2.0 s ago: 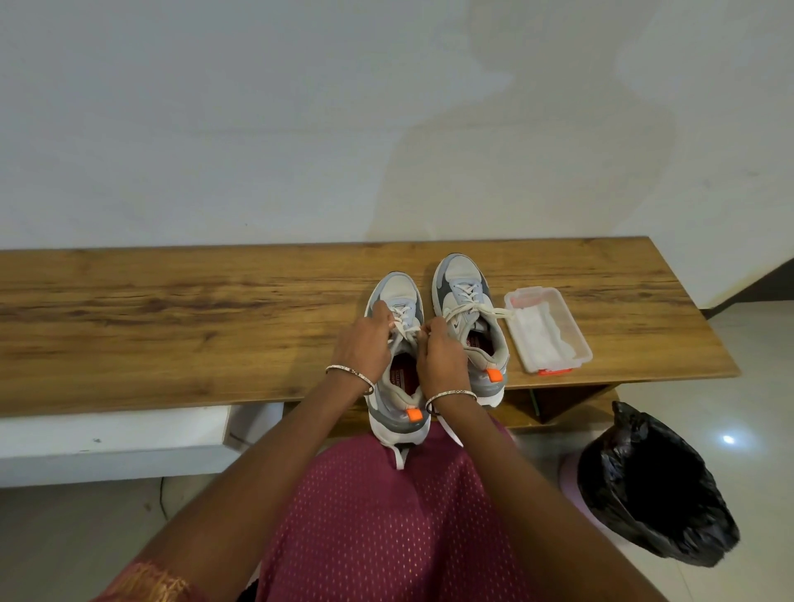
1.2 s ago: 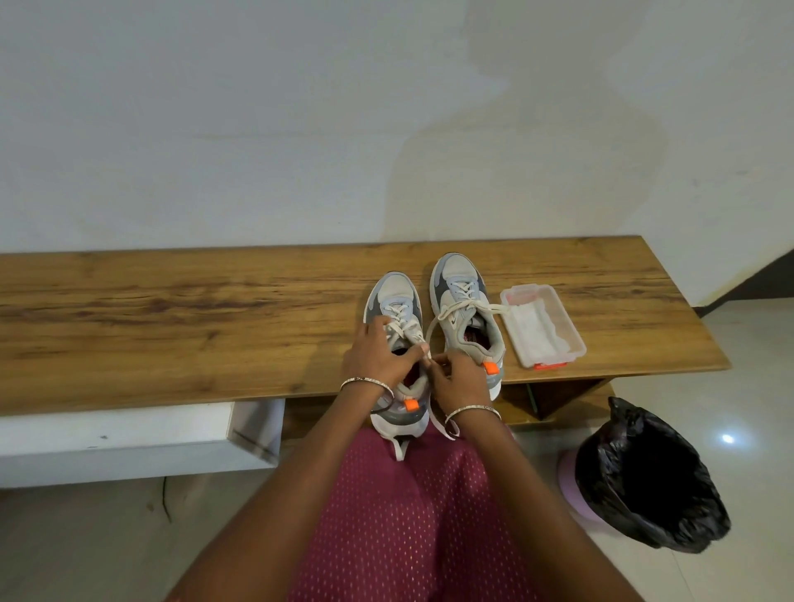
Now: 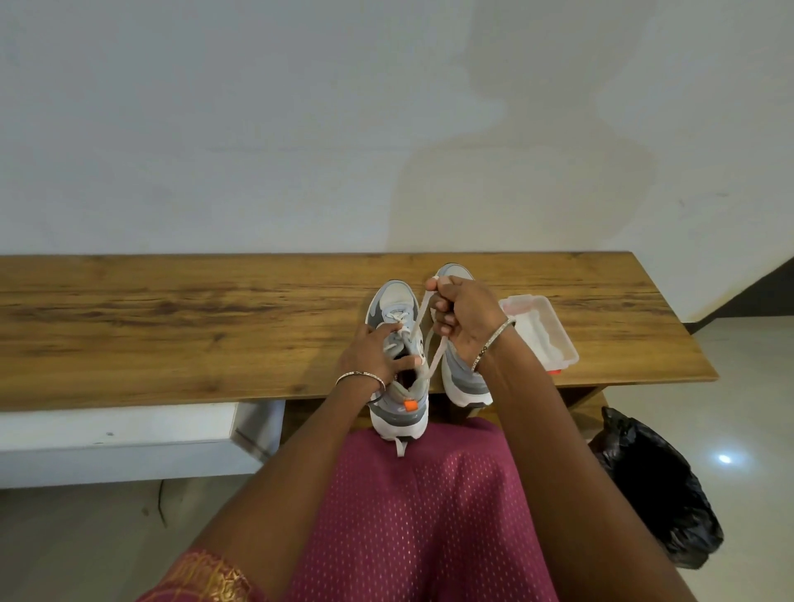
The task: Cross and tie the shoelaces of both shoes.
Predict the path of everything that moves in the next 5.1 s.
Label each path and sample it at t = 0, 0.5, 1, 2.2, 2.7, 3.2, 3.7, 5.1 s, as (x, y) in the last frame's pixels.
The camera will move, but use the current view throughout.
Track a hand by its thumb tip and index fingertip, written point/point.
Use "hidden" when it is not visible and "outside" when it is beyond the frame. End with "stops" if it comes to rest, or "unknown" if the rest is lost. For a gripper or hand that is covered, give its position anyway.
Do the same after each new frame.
gray and white left sneaker: (397, 359) (398, 358) (391, 352) (391, 357) (387, 359) (386, 365) (387, 377) (384, 392)
left hand: (422, 362)/(399, 328) (383, 323)/(372, 335) (394, 322)/(399, 336) (399, 266)/(403, 291) (377, 262)/(384, 290) (362, 250)/(366, 281) (378, 217)/(377, 259) (365, 220)/(360, 196)
right hand: (443, 288)/(428, 292) (383, 333)/(423, 342) (368, 342)/(416, 340) (373, 357)/(402, 351) (368, 360)/(398, 351) (431, 342)/(453, 339) (439, 235)/(438, 274) (424, 232)/(443, 212)

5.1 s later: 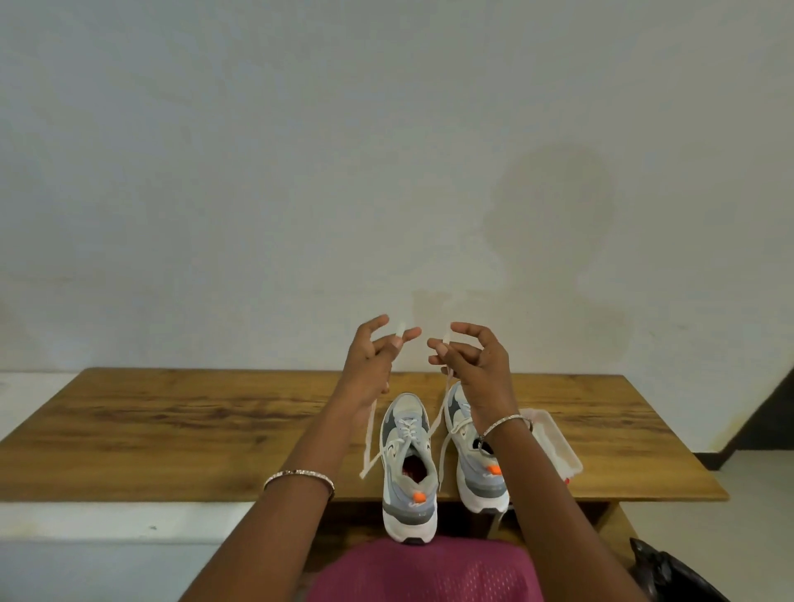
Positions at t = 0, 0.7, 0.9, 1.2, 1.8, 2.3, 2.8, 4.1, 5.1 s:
left hand: (398, 336)/(395, 321) (412, 348)/(415, 347) (417, 353)/(423, 351) (421, 354)/(424, 352) (426, 363)/(426, 357) (427, 359)/(423, 367) (437, 382)/(439, 376) (362, 351)/(365, 355) (406, 379)/(395, 393)
right hand: (436, 343)/(448, 332) (429, 355)/(429, 353) (427, 354)/(425, 354) (427, 354)/(426, 352) (431, 367)/(427, 364) (437, 373)/(426, 368) (440, 364)/(439, 384) (530, 385)/(539, 386) (441, 428)/(454, 435)

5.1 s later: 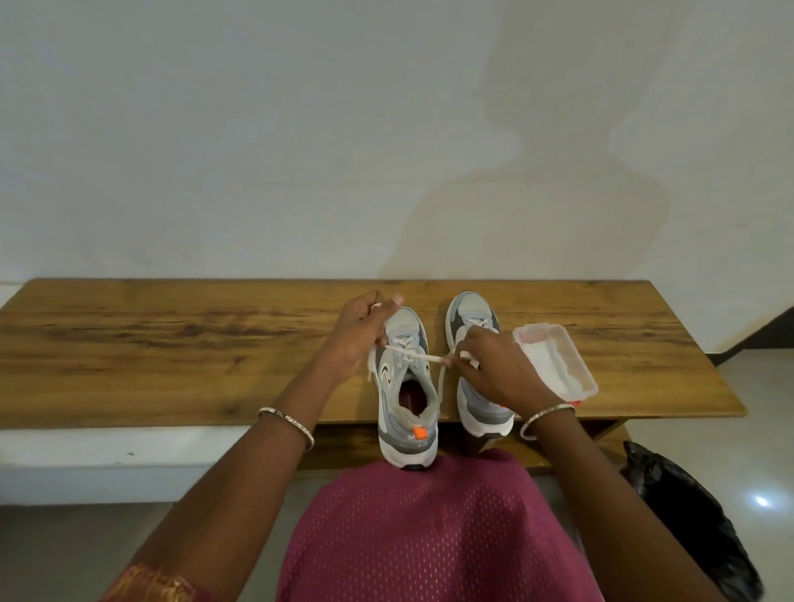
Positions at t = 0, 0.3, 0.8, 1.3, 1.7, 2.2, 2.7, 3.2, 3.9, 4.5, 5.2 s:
left hand: (401, 301)/(387, 319) (397, 356)/(398, 342) (387, 323)/(390, 334) (401, 348)/(396, 350) (388, 355)/(386, 344) (390, 354)/(389, 357) (392, 363)/(386, 380) (397, 344)/(394, 370) (400, 347)/(408, 358) (405, 360)/(405, 356) (411, 355)/(409, 347)
right hand: (442, 358)/(458, 365) (473, 348)/(472, 364) (420, 358)/(438, 338) (433, 368)/(441, 384) (439, 374)/(442, 390) (443, 374)/(445, 390) (445, 378)/(444, 395) (444, 381)/(454, 381) (429, 336)/(415, 344) (428, 342)/(422, 337) (417, 351)/(411, 349)

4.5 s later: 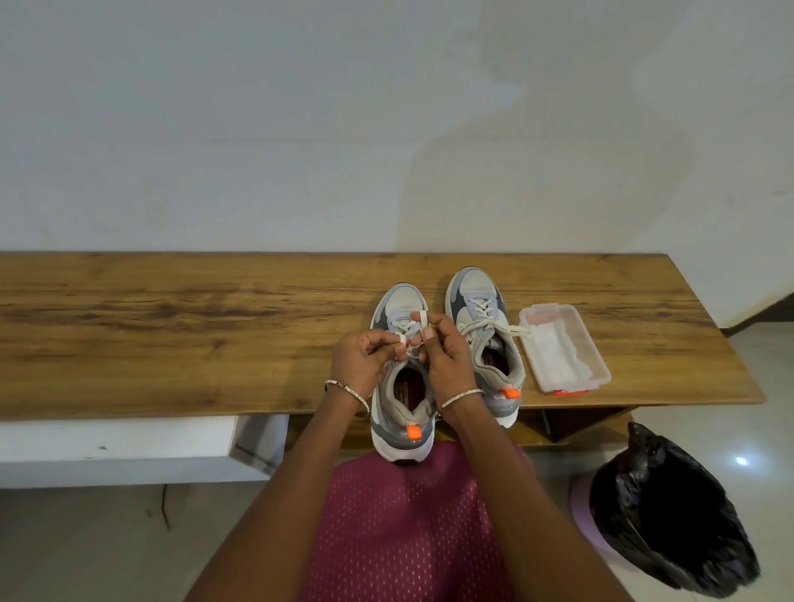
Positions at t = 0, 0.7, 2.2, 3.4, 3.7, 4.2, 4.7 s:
left hand: (400, 348)/(401, 343) (408, 343)/(406, 333) (404, 342)/(397, 340) (370, 331)/(376, 339) (361, 338)/(367, 343) (360, 337)/(368, 343) (380, 367)/(359, 347)
right hand: (427, 329)/(420, 322) (414, 339)/(407, 336) (407, 344)/(414, 354) (430, 351)/(417, 342) (430, 353)/(419, 349) (427, 356)/(422, 352) (460, 362)/(447, 347)

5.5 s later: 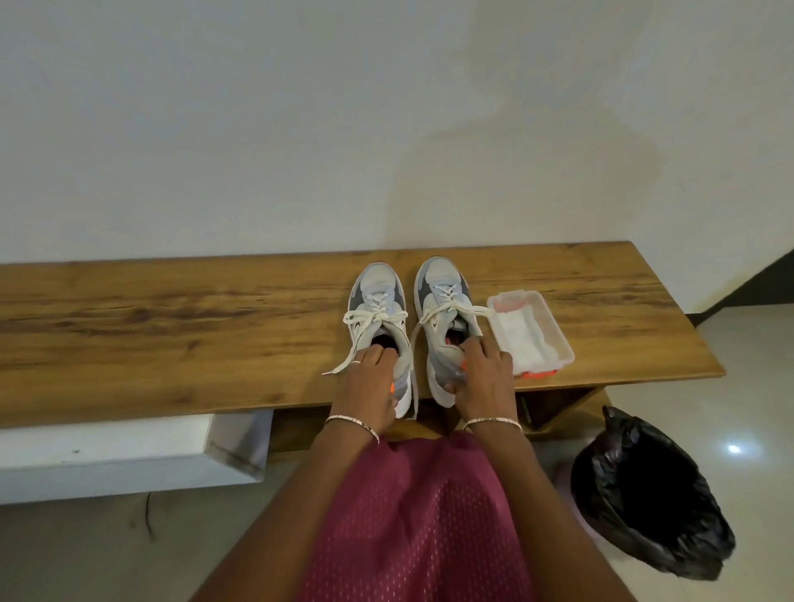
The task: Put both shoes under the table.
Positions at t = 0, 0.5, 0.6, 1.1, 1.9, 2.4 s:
gray and white left sneaker: (380, 338) (383, 314) (382, 319) (366, 354) (375, 493) (381, 429)
gray and white right sneaker: (448, 329) (440, 308) (443, 311) (445, 341) (446, 495) (427, 425)
left hand: (395, 397)/(393, 364) (393, 377)/(398, 343) (393, 375)/(397, 343) (389, 435)/(386, 394) (389, 547)/(388, 516) (380, 502)/(387, 472)
right hand: (453, 385)/(462, 351) (441, 375)/(450, 349) (444, 377)/(455, 352) (464, 431)/(471, 397) (444, 555)/(460, 509) (431, 471)/(437, 442)

